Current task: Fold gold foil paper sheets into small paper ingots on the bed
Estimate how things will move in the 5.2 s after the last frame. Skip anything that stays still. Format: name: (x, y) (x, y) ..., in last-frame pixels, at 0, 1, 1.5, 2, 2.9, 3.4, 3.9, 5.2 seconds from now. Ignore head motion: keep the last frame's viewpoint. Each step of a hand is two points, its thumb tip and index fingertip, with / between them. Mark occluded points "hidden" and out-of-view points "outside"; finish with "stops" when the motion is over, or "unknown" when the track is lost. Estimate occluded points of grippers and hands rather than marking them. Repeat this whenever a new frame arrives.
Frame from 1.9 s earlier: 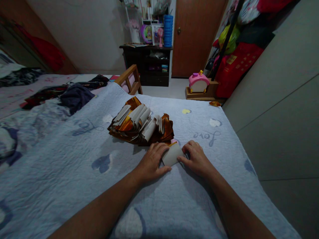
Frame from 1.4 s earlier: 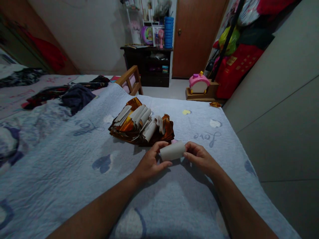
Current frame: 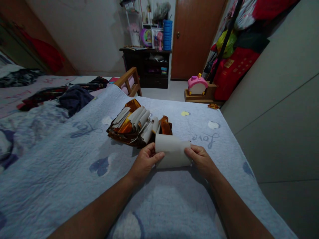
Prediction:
small stack of gold foil sheets: (172, 151) (160, 155) (132, 172) (129, 173) (128, 153) (117, 161) stops
single white-backed gold foil sheet: hidden (182, 156) (179, 163) (182, 156) (183, 158) (179, 165) (178, 158) (174, 163)
left hand: (167, 154)/(164, 148) (158, 151)/(158, 140) (133, 167)/(142, 149) (129, 163)/(137, 150) (128, 178)/(137, 160) (171, 165)/(180, 153) (171, 159)/(177, 156) (167, 164)/(166, 149)
right hand: (184, 149)/(180, 155) (183, 152)/(181, 145) (182, 158)/(179, 152) (185, 153)/(182, 149) (186, 154)/(186, 151) (187, 162)/(180, 154) (181, 165)/(175, 157) (181, 162)/(181, 153)

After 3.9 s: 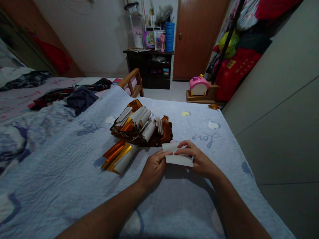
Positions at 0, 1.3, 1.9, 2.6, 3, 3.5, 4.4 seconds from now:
single white-backed gold foil sheet: (177, 156) (174, 161) (172, 162) stops
left hand: (170, 156)/(177, 155) (166, 162)/(166, 148) (165, 159)/(167, 157) (165, 158)/(167, 159) (164, 158)/(166, 156) (164, 158)/(165, 151) (164, 156)/(164, 151)
right hand: (180, 163)/(174, 155) (181, 160)/(181, 152) (181, 160)/(179, 158) stops

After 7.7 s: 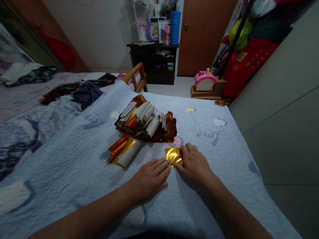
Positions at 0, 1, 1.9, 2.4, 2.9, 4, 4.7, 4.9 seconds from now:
single white-backed gold foil sheet: (174, 157) (176, 156) (176, 154) (177, 155) (176, 156) (179, 162) (180, 159) (179, 159)
left hand: (166, 182)/(172, 169) (174, 171)/(174, 167) (174, 162)/(173, 164) (174, 164)/(173, 165) (171, 155)/(171, 158) (173, 156)/(173, 151) (175, 162)/(176, 162) (176, 166)/(178, 166)
right hand: (176, 161)/(180, 154) (185, 166)/(182, 165) (183, 161)/(182, 164) (184, 160)/(181, 165) (185, 155)/(184, 155) (180, 157)/(179, 151) (186, 150)/(183, 148) (183, 149)/(180, 150)

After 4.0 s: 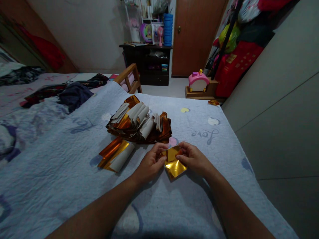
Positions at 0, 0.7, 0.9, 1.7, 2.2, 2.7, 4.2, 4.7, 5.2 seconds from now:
left hand: (168, 158)/(169, 152) (170, 164)/(172, 163) (172, 167)/(175, 167) (170, 165)/(173, 167) (170, 162)/(171, 165) (169, 159)/(166, 162) (167, 159)/(165, 163) (164, 161)/(167, 160) (164, 162)/(167, 161)
right hand: (175, 158)/(175, 152) (182, 150)/(179, 149) (179, 150)/(176, 150) (180, 169)/(176, 166) (181, 163)/(180, 168) (182, 159)/(180, 163) (183, 160)/(181, 162) (183, 160)/(181, 163) (185, 162)/(185, 164)

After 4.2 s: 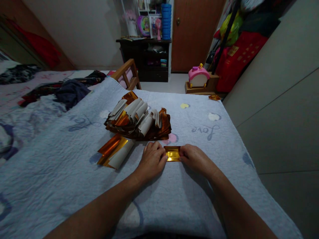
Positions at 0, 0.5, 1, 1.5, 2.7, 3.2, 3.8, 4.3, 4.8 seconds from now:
left hand: (166, 155)/(165, 159) (164, 157)/(166, 156) (164, 158)/(167, 158) (169, 161)/(173, 161) (173, 168)/(176, 163) (173, 168)/(176, 164) (171, 169)/(176, 163) (167, 176)/(175, 164) (171, 170)/(178, 159)

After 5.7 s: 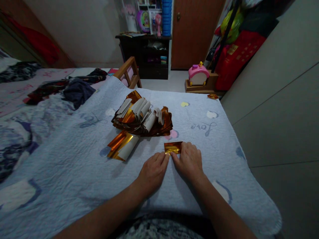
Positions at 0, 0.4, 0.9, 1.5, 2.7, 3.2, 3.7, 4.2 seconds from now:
left hand: (163, 164)/(170, 155) (162, 165)/(170, 156) (168, 157)/(170, 152) (169, 152)/(167, 155) (167, 153)/(165, 150) (168, 152)/(166, 150) (167, 152)/(165, 148) (168, 154)/(168, 145)
right hand: (173, 151)/(181, 149) (172, 151)/(181, 150) (173, 153)/(176, 151) (174, 151)/(175, 152) (175, 151)/(177, 148) (182, 150)/(184, 143) (187, 146)/(188, 142) (182, 152)/(180, 147)

